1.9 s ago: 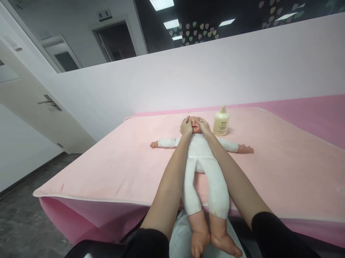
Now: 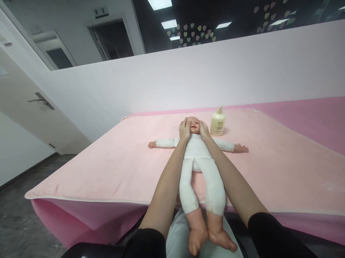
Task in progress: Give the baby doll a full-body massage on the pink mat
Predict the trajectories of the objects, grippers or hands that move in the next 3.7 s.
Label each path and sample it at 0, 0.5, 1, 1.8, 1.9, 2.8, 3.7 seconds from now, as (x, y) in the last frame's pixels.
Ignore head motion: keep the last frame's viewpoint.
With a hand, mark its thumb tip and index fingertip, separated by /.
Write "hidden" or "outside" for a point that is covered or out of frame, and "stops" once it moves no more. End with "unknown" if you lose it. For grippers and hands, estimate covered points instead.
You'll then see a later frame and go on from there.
right hand: (200, 121)/(197, 120) (199, 124)/(197, 122) (197, 127)/(196, 124) stops

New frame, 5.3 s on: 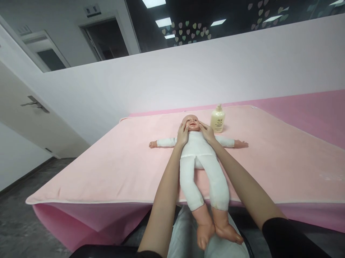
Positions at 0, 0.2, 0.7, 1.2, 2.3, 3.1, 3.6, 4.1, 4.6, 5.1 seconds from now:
left hand: (189, 124)/(189, 119) (188, 124)/(189, 119) (184, 126)/(185, 121) (184, 127)/(179, 122) unknown
right hand: (200, 125)/(198, 121) (201, 125)/(198, 122) (201, 124)/(198, 121) (222, 99)/(218, 96) (222, 111)/(218, 100) (201, 128)/(196, 133) (187, 147)/(183, 144) (210, 134)/(208, 136) (211, 135)/(209, 136) (194, 148)/(190, 149)

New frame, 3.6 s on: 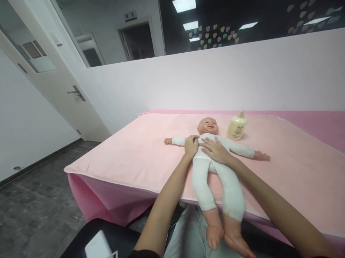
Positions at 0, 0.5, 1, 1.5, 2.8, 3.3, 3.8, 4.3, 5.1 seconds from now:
left hand: (196, 139)/(200, 138) (197, 143)/(203, 141) (215, 148)/(220, 144) (194, 141)/(199, 136) (214, 147)/(216, 140) (198, 138)/(201, 135) (199, 139)/(202, 135) (205, 148)/(211, 151) (205, 140)/(204, 134)
right hand: (202, 149)/(198, 145) (227, 140)/(224, 141) (228, 141)/(225, 142) (210, 151)/(205, 151) (225, 140)/(221, 140) (205, 152)/(201, 154) (208, 144)/(205, 140) (216, 140)/(214, 136) (211, 146)/(208, 145)

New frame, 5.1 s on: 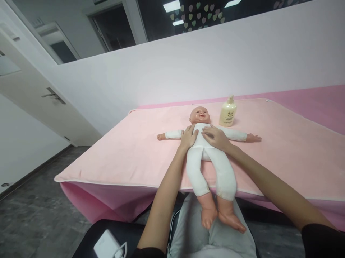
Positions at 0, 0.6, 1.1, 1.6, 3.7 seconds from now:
left hand: (198, 130)/(196, 124) (194, 130)/(196, 125) (196, 130)/(194, 125) (196, 130)/(193, 125) (189, 131)/(188, 119)
right hand: (203, 135)/(201, 134) (198, 138)/(194, 136) (199, 134)/(205, 125) (206, 128)/(211, 127) (225, 125)/(237, 114)

